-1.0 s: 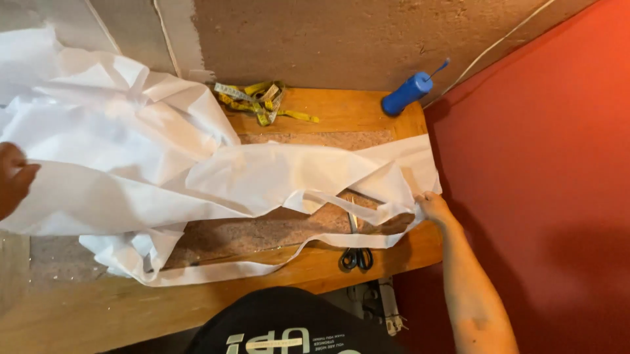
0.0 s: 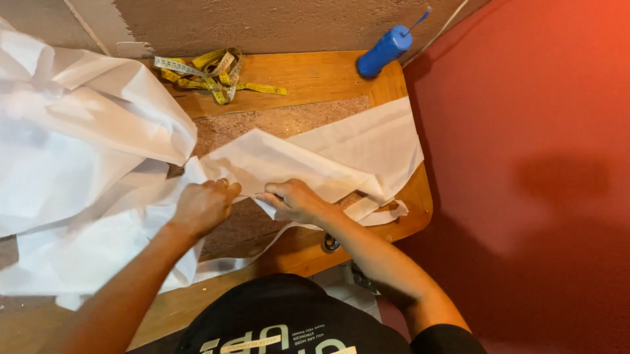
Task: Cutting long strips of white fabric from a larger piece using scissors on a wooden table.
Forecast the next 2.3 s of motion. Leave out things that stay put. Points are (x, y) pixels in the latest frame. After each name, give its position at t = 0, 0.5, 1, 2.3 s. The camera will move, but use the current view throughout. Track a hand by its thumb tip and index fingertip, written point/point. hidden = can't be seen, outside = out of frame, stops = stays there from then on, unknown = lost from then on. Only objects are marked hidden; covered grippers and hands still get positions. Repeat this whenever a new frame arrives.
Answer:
large white fabric sheet: (128, 167) (86, 176) (48, 184) (32, 187)
long white fabric strip: hidden (418, 181) (314, 185) (318, 183)
right hand: (257, 195)/(272, 203) (455, 171)/(466, 186) (381, 183)/(389, 171) (359, 167)/(368, 173)

